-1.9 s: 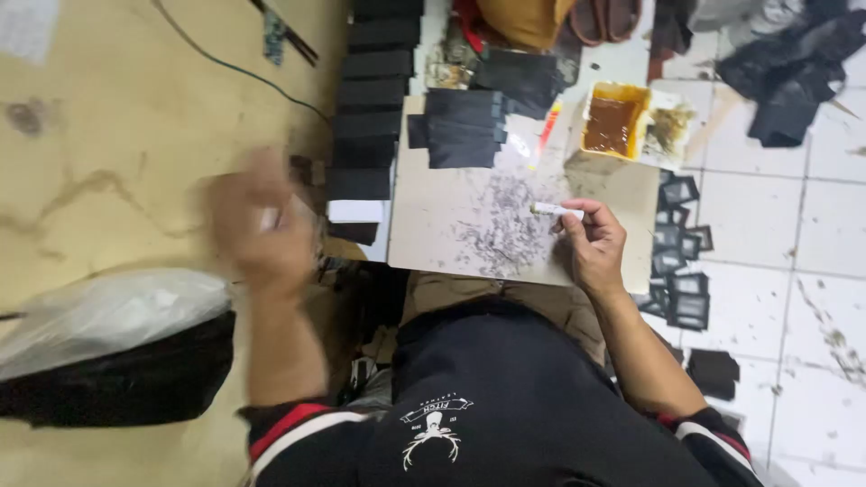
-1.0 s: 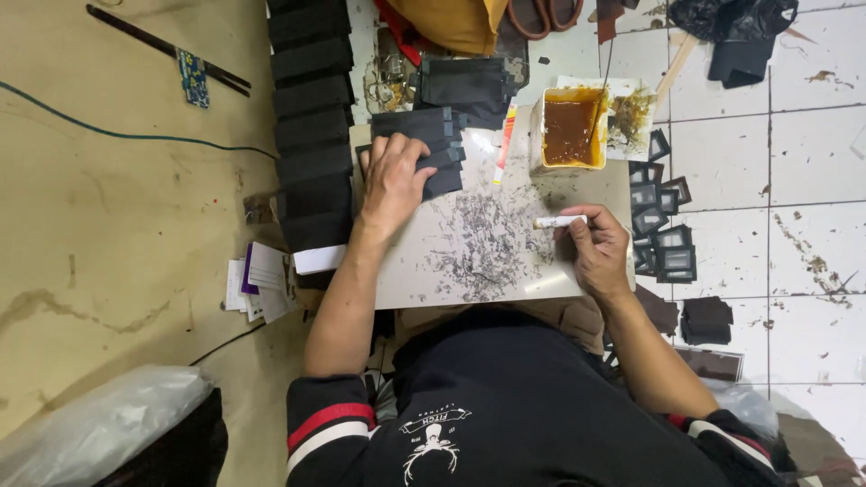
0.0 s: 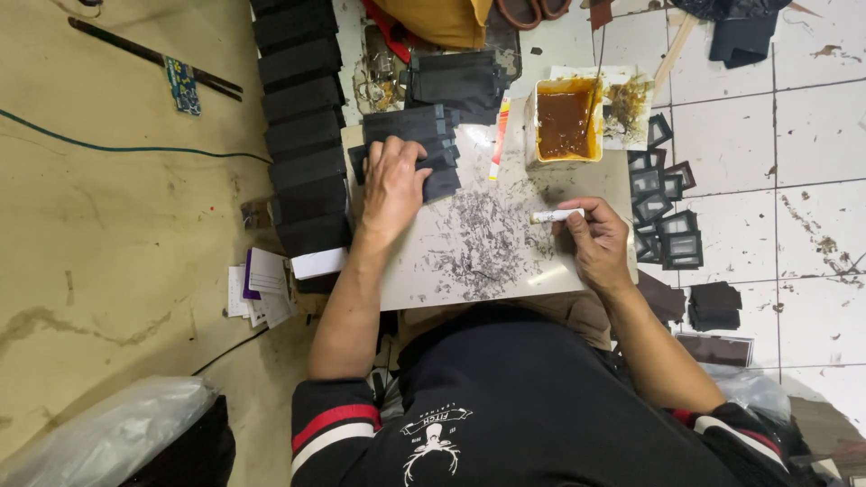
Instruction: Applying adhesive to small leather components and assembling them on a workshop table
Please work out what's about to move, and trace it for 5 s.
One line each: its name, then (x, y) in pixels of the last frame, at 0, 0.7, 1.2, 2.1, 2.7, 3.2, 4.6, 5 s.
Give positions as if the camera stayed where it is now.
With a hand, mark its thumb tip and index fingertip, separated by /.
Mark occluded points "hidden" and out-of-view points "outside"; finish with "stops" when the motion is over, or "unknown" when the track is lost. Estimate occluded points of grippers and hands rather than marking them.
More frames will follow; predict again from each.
small bunch of black leather pieces: (436, 181) (432, 182) (435, 186) (445, 220) (423, 186) stops
stack of black leather pieces: (455, 82) (455, 82) (455, 82) (455, 82) (455, 82) (455, 82) (471, 88) (471, 88)
left hand: (426, 175)/(420, 160) (424, 174)/(420, 157) (425, 179)/(419, 161) (446, 210)/(449, 197) (422, 153)/(421, 136) (446, 77)/(447, 55) (449, 92)/(449, 79) (448, 90)/(450, 79)

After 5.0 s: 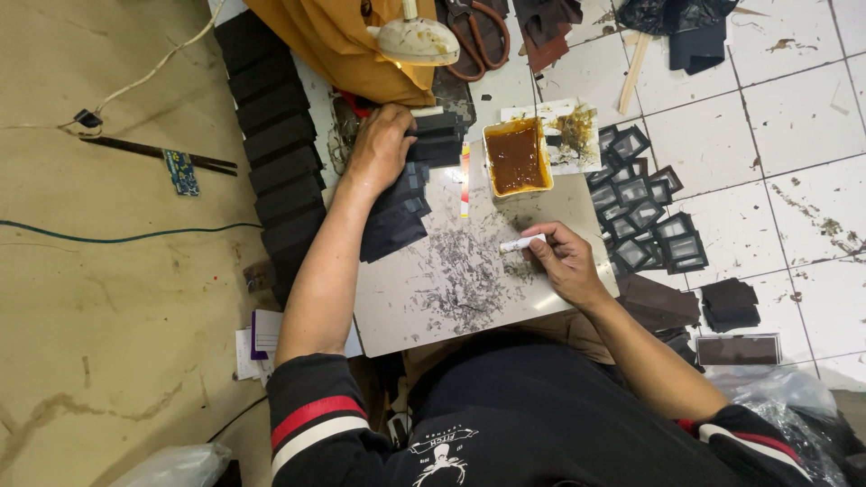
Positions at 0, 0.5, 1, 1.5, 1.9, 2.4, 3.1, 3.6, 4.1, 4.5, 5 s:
white glue applicator stick: (522, 242) (523, 243) (523, 242) (523, 243) (522, 243) (521, 241) (522, 240) (525, 243) (543, 235) stops
stack of black leather pieces: (433, 137) (434, 136) (416, 160) (427, 136) (428, 131) (434, 148) (436, 143) (436, 194) (462, 269) stops
black leather card pocket: hidden hidden hidden hidden hidden hidden hidden hidden hidden (441, 135) (438, 157)
left hand: (412, 142)/(412, 132) (415, 140)/(419, 118) (395, 160)/(397, 151) (408, 140)/(409, 132) (405, 147)/(406, 133) (420, 154)/(422, 144) (418, 143)/(417, 141) (416, 207)/(419, 201) (435, 194)/(433, 176) (422, 141)/(419, 127) (427, 155)/(427, 148)
right hand: (532, 243)/(524, 234) (533, 243)/(524, 234) (531, 241)/(523, 233) (532, 242)/(523, 233) (532, 243)/(523, 234) (531, 242)/(522, 234) (532, 242)/(522, 234) (533, 242)/(525, 233) (563, 223)/(550, 225) (557, 225)/(547, 223) (555, 227)/(547, 217)

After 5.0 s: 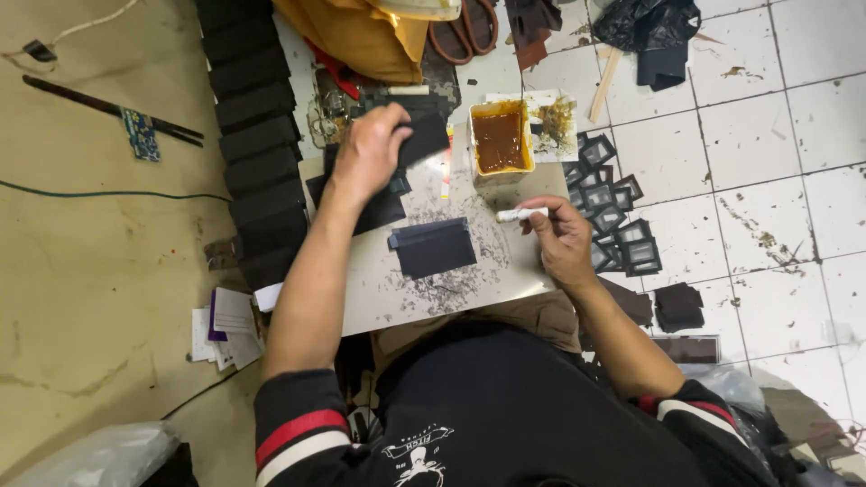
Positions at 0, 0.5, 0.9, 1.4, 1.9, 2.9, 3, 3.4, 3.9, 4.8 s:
white glue applicator stick: (521, 214) (524, 144) (491, 150) (499, 151) (516, 176) (547, 241) (546, 240) (542, 244) (541, 251) (501, 280)
black leather card pocket: (421, 138) (427, 168) (443, 245) (445, 247) (454, 250) (506, 270) (504, 265) (501, 269) (503, 269) (485, 273)
left hand: (411, 135)/(411, 127) (412, 167)/(416, 162) (436, 253)/(432, 231) (443, 250)/(426, 225) (449, 248)/(434, 235) (509, 262)/(506, 254) (516, 280)/(513, 266) (521, 290)/(516, 266) (521, 289)/(516, 265) (444, 270)/(438, 260)
right hand: (534, 211)/(525, 203) (533, 139)/(526, 137) (487, 149)/(488, 139) (496, 145)/(495, 140) (514, 166)/(507, 170) (554, 236)/(552, 223) (549, 237)/(548, 224) (545, 241)/(542, 229) (543, 248)/(539, 236) (507, 279)/(508, 268)

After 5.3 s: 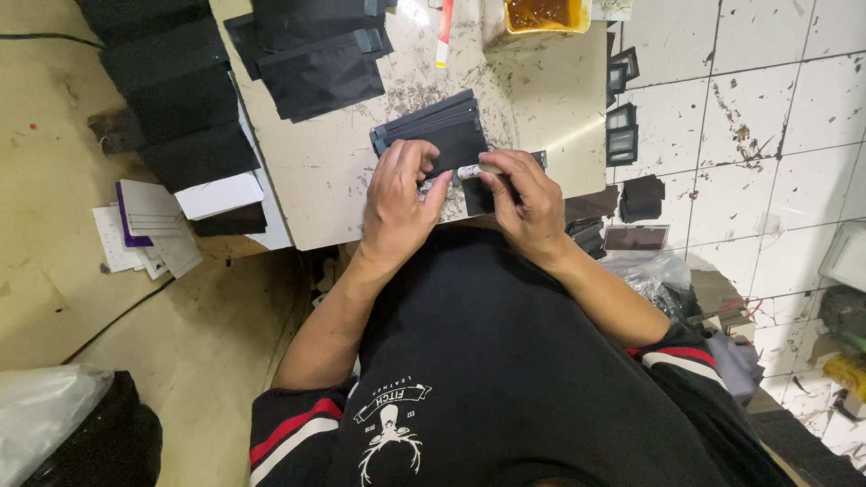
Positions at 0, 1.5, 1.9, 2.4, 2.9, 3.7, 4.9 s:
white glue applicator stick: (478, 170) (596, 110) (588, 111) (588, 111) (586, 106) (553, 154) (539, 180)
black leather card pocket: (498, 185) (420, 133) outside outside outside hidden hidden
black leather card pocket: hidden hidden hidden hidden (446, 132) (492, 190) (475, 187)
left hand: (448, 176)/(436, 158) (436, 130)/(437, 128) outside outside (452, 144)/(449, 120) (490, 181)/(491, 170) (512, 217)/(506, 189)
right hand: (486, 173)/(481, 156) (616, 103)/(611, 87) (602, 103)/(600, 89) (600, 104)/(599, 90) (602, 99)/(601, 79) (563, 151)/(565, 139) (544, 182)/(539, 172)

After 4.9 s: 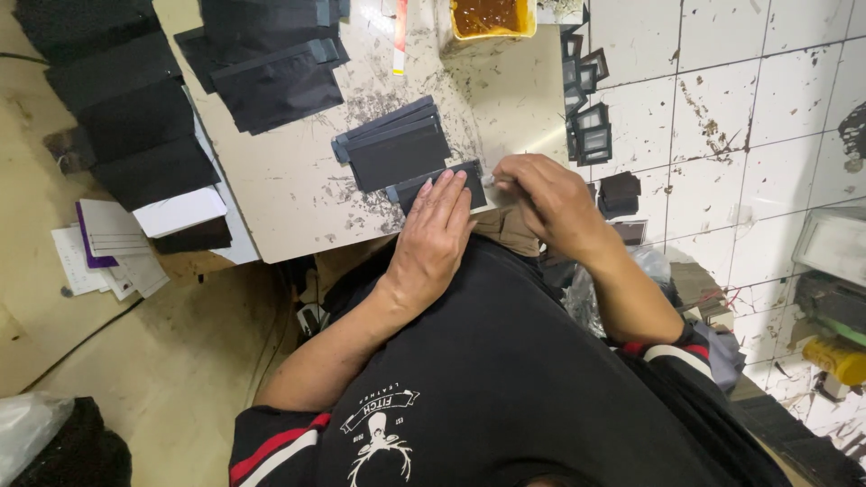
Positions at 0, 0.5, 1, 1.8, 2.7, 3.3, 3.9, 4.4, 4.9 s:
white glue applicator stick: (498, 180) (483, 209) (397, 193) (404, 201) (536, 198) (387, 205) (554, 203) (510, 107) (505, 111)
black leather card pocket: (438, 189) (432, 199) (429, 199) (428, 204) (432, 203) (432, 198) (428, 216) (440, 217) outside
left hand: (477, 218)/(469, 191) (386, 193)/(385, 184) (380, 196)/(368, 187) (380, 200)/(366, 187) (372, 194)/(376, 183) (380, 199)/(371, 184) (370, 196)/(371, 187) (432, 206)/(422, 197) outside
right hand: (503, 182)/(498, 172) (497, 214)/(496, 201) (406, 195)/(402, 188) (416, 201)/(410, 196) (552, 196)/(556, 182) (390, 203)/(385, 194) (574, 197)/(582, 189) (529, 102)/(533, 93) (519, 106)/(523, 93)

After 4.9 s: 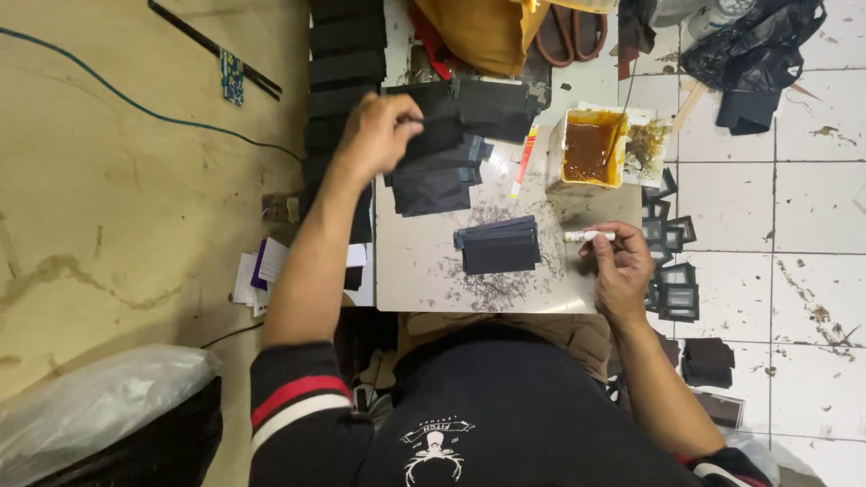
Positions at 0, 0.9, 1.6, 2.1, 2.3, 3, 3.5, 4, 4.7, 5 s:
white glue applicator stick: (590, 235) (628, 203) (588, 152) (610, 167) (635, 230) (569, 253) (565, 263) (640, 298) (491, 267) (491, 280)
black leather card pocket: hidden (498, 241) (506, 229) (523, 290) (527, 284) (522, 274) (521, 274) (519, 276) stops
left hand: (418, 130)/(419, 121) (486, 233)/(488, 213) (500, 236)/(499, 227) (517, 276)/(523, 273) (524, 272)/(528, 265) (546, 298)/(541, 279) (545, 298)/(542, 278) (493, 271)/(494, 258) (473, 266)/(471, 253) (475, 269)/(471, 254)
right hand: (602, 233)/(606, 225) (644, 205)/(649, 192) (589, 145)/(583, 132) (612, 162)/(604, 161) (644, 228)/(629, 215) (575, 249)/(571, 242) (569, 258)/(565, 253) (661, 301)/(667, 296) (496, 268)/(492, 262) (496, 279)/(492, 275)

